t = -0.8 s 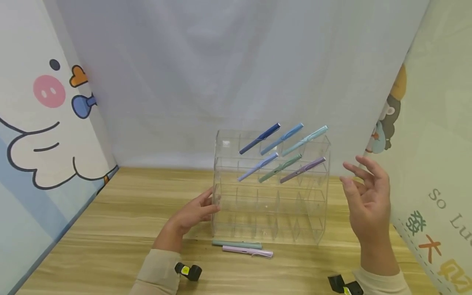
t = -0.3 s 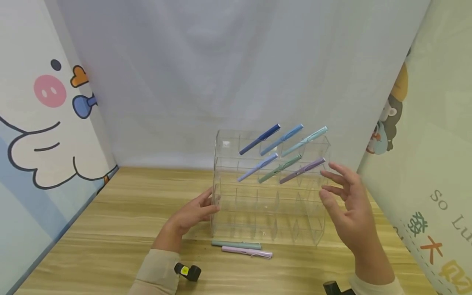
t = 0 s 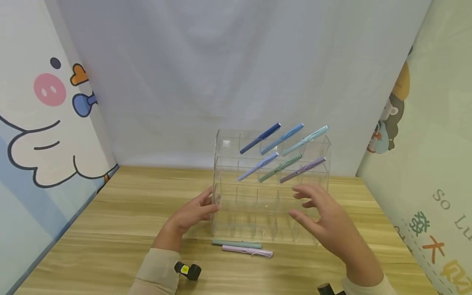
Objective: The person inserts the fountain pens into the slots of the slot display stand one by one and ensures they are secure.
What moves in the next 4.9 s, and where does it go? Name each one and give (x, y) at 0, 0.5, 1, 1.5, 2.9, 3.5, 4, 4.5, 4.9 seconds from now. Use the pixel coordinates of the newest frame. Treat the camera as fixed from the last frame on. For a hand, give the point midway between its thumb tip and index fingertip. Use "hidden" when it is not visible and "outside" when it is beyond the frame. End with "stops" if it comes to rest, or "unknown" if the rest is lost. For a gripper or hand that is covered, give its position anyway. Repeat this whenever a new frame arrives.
pale pink fountain pen: (248, 251) (248, 251) (248, 251) (247, 250) (268, 222) (290, 199) (284, 177) (267, 186) (262, 190)
right hand: (286, 197) (258, 232) (258, 244) (262, 249) (275, 212) (294, 181) (293, 164) (273, 172) (268, 175)

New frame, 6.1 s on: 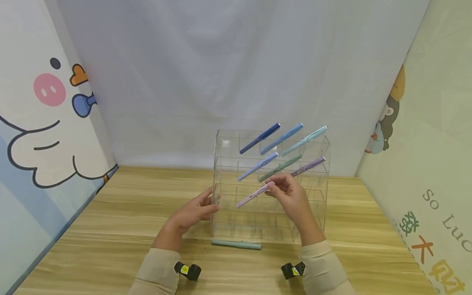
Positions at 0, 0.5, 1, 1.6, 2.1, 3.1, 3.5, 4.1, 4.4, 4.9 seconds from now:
mint green fountain pen: (237, 244) (237, 244) (237, 244) (237, 244) (237, 244) (237, 243) (237, 240) (253, 239) (258, 233) (280, 207)
right hand: (265, 181) (266, 182) (285, 170) (253, 207) (244, 240) (252, 243) (249, 236) (248, 210) (262, 198) (290, 183)

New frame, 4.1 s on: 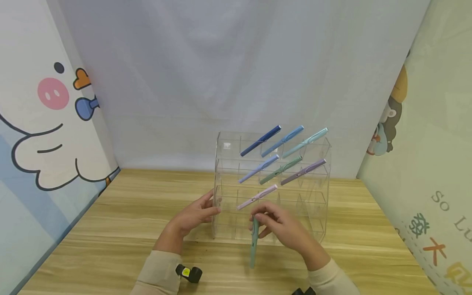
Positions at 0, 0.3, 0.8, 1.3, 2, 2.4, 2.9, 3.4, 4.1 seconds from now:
mint green fountain pen: (254, 241) (259, 235) (281, 209) (304, 187) (291, 192) (281, 197) (277, 199) stops
right hand: (250, 212) (263, 200) (291, 185) (316, 173) (298, 178) (290, 183) (285, 185) stops

